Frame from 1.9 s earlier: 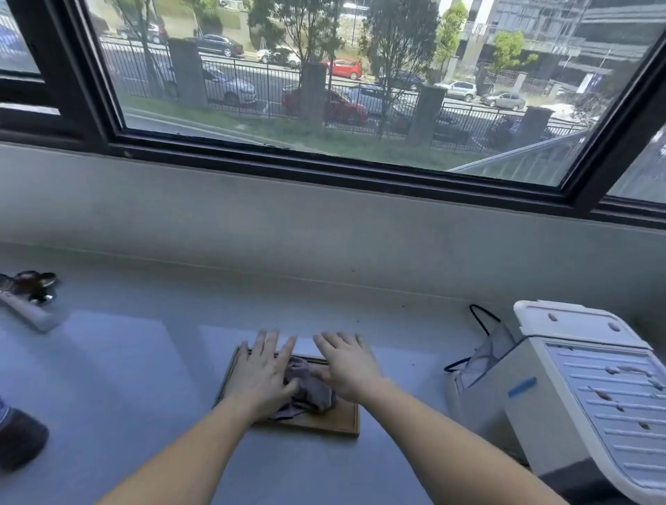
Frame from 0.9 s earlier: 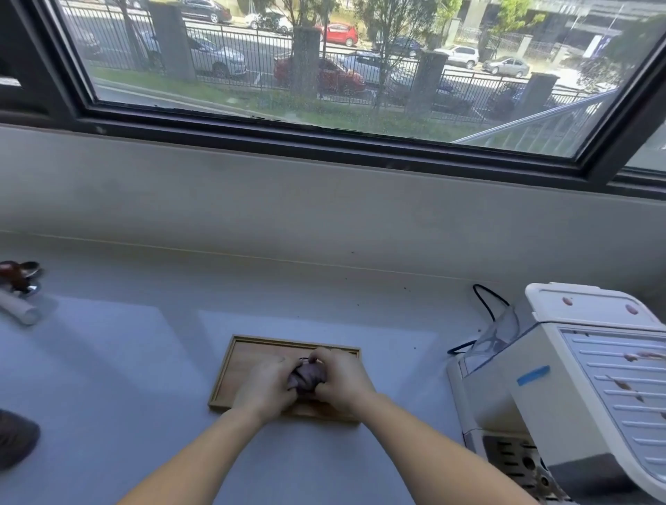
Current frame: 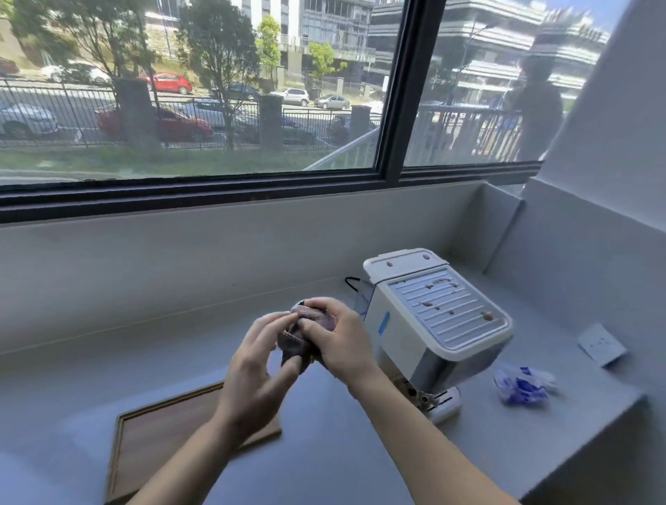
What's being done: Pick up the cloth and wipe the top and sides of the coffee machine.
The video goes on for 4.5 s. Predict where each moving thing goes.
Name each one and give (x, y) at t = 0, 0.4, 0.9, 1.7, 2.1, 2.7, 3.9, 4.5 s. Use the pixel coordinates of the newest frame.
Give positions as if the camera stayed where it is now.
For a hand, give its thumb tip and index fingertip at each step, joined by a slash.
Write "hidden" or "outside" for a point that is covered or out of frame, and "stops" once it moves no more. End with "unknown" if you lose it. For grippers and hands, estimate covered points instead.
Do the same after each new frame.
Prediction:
gray-brown cloth: (301, 335) (447, 300) (519, 303) (499, 321) (493, 314) (473, 297) (475, 305) (463, 301)
left hand: (295, 357)/(299, 316) (411, 330)/(407, 292) (473, 327)/(437, 300) (462, 338)/(448, 329) (455, 335)/(446, 328) (450, 337)/(444, 331) (449, 336)/(444, 329) (452, 337)/(448, 336)
right hand: (303, 325)/(301, 309) (448, 289)/(450, 270) (516, 297)/(514, 279) (486, 326)/(480, 318) (478, 318)/(475, 311) (467, 299)/(459, 297) (465, 315)/(457, 306) (451, 310)/(439, 299)

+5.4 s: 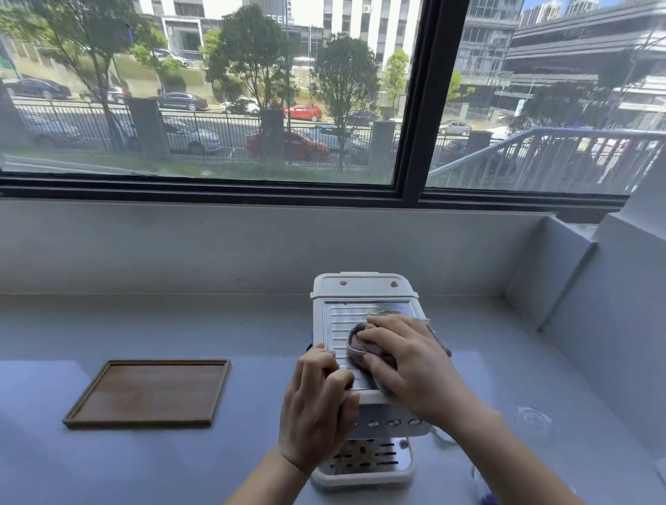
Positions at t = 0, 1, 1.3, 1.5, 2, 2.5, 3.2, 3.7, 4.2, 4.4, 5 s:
gray-brown cloth: (371, 344) (390, 305) (394, 318) (387, 311) (379, 320) (384, 322) (390, 286) (375, 286) (324, 307) (383, 301) (391, 308)
left hand: (348, 383)/(346, 376) (364, 373)/(361, 356) (363, 373)/(360, 356) (363, 375)/(360, 354) (364, 375)/(359, 360) (364, 377)/(360, 360) (364, 378)/(360, 361) (365, 378)/(363, 357) (353, 373)/(351, 358) (346, 375)/(346, 362) (348, 378)/(338, 359)
right hand: (362, 353)/(358, 335) (389, 305)/(393, 295) (401, 319)/(400, 312) (365, 311)/(371, 301) (373, 326)/(368, 308) (382, 332)/(380, 304) (392, 293)/(395, 288) (375, 290)/(374, 286) (320, 311)/(319, 303) (378, 303)/(377, 296) (390, 310)/(387, 303)

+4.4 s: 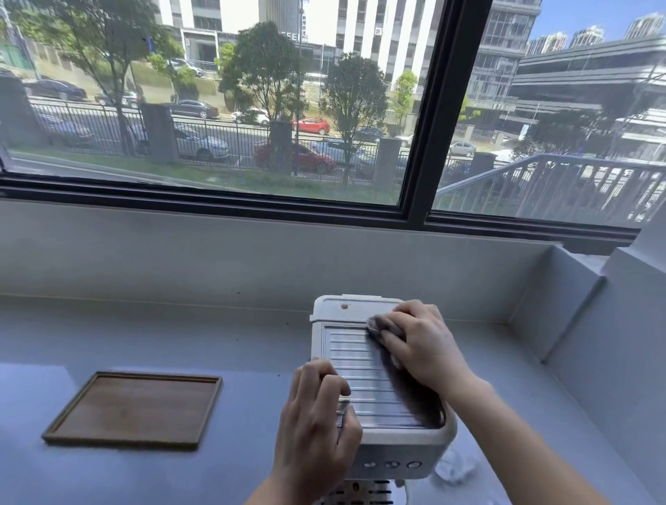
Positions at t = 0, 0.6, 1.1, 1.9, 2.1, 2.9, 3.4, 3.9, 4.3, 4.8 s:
gray-brown cloth: (385, 327) (393, 335) (352, 344) (355, 358) (389, 352) (384, 313) (345, 310) (354, 330) (345, 381) (306, 308)
left hand: (344, 408)/(344, 394) (346, 412)/(336, 390) (362, 449)/(313, 354) (353, 374)/(363, 356) (389, 349)/(393, 336) (383, 312)/(382, 305) (341, 313)/(346, 308) (351, 334)/(355, 327) (340, 400)/(350, 376) (305, 319)/(315, 317)
right hand: (380, 329)/(379, 322) (392, 338)/(389, 329) (325, 354)/(323, 339) (401, 364)/(389, 349) (401, 358)/(389, 339) (393, 357)/(389, 339) (386, 356)/(388, 352) (367, 361)/(377, 329) (370, 361)/(379, 329) (379, 358)/(378, 332)

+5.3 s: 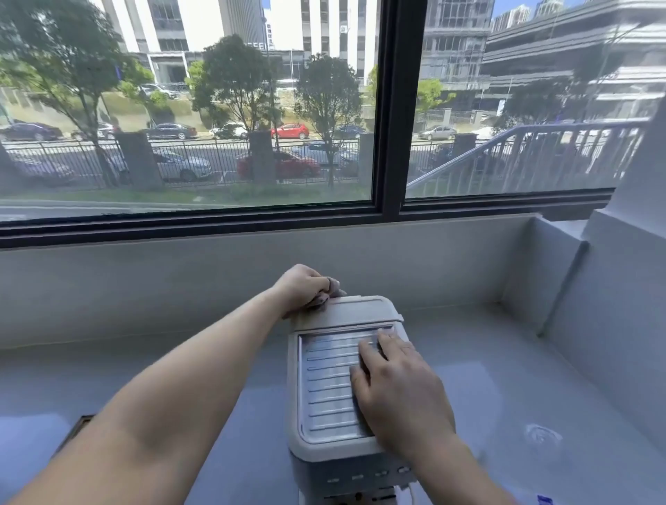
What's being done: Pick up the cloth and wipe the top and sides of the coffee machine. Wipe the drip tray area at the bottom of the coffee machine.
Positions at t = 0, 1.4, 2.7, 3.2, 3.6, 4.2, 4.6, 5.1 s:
gray-brown cloth: (324, 296) (415, 397) outside outside outside (410, 483) (405, 475) (395, 459)
left hand: (329, 288)/(331, 302) (355, 346)/(351, 316) (287, 473)/(273, 421) outside/(299, 479) outside/(298, 476) outside/(308, 482) outside/(309, 489) outside/(302, 480)
right hand: (356, 365)/(360, 353) (411, 397)/(401, 367) outside/(434, 483) outside/(440, 493) outside/(413, 492) (406, 480)/(413, 464) (400, 468)/(401, 462) (392, 447)/(398, 445)

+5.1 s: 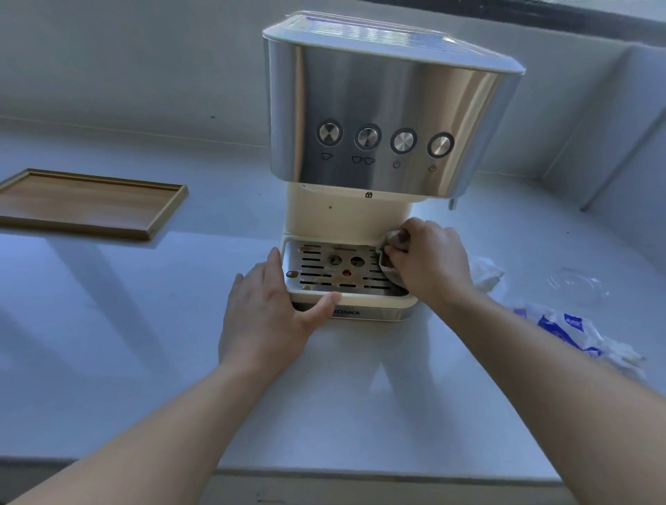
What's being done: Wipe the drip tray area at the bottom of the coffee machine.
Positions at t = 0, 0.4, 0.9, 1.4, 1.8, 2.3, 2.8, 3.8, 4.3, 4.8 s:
gray-brown cloth: (395, 254) (379, 264) (375, 261) (364, 293) (364, 289) (356, 295) (344, 301) (363, 268) (333, 267) (316, 275)
left hand: (337, 290)/(278, 249) (333, 290)/(273, 243) (332, 291)/(273, 244) (333, 291)/(276, 246) (325, 292)/(275, 244) (316, 297)/(275, 244) (318, 300)/(273, 247) (315, 301)/(275, 247) (319, 301)/(277, 249) (321, 300)/(279, 248)
right hand: (396, 238)/(402, 241) (381, 253)/(387, 256) (380, 259)/(373, 251) (357, 297)/(340, 276) (359, 293)/(352, 263) (364, 320)/(335, 270) (364, 322)/(315, 285) (374, 278)/(349, 246) (351, 269)/(308, 250) (336, 285)/(293, 253)

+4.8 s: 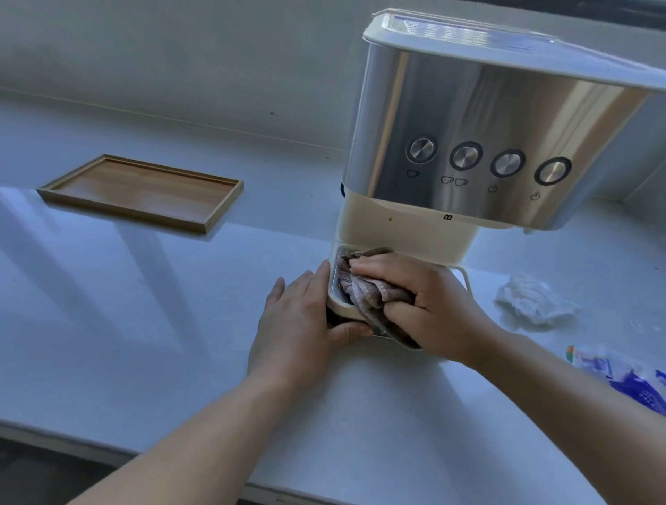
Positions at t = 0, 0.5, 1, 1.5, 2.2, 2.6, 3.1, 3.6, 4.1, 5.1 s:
gray-brown cloth: (373, 292) (379, 296) (378, 283) (386, 293) (404, 253) (382, 269) (327, 250) (376, 254) (444, 265) (462, 375)
left hand: (375, 319)/(333, 256) (376, 319)/(333, 256) (375, 322)/(335, 260) (376, 320)/(333, 259) (375, 320)/(342, 268) (374, 319)/(339, 268) (371, 320)/(342, 281) (375, 321)/(342, 268) (370, 317)/(335, 268) (368, 318)/(339, 281)
right hand: (394, 306)/(351, 266) (388, 303)/(349, 279) (391, 281)/(353, 261) (382, 312)/(368, 272) (422, 260)/(404, 233) (393, 284)/(371, 256) (342, 248)/(323, 247) (390, 257)/(372, 239) (454, 275)/(441, 263) (464, 401)/(467, 379)

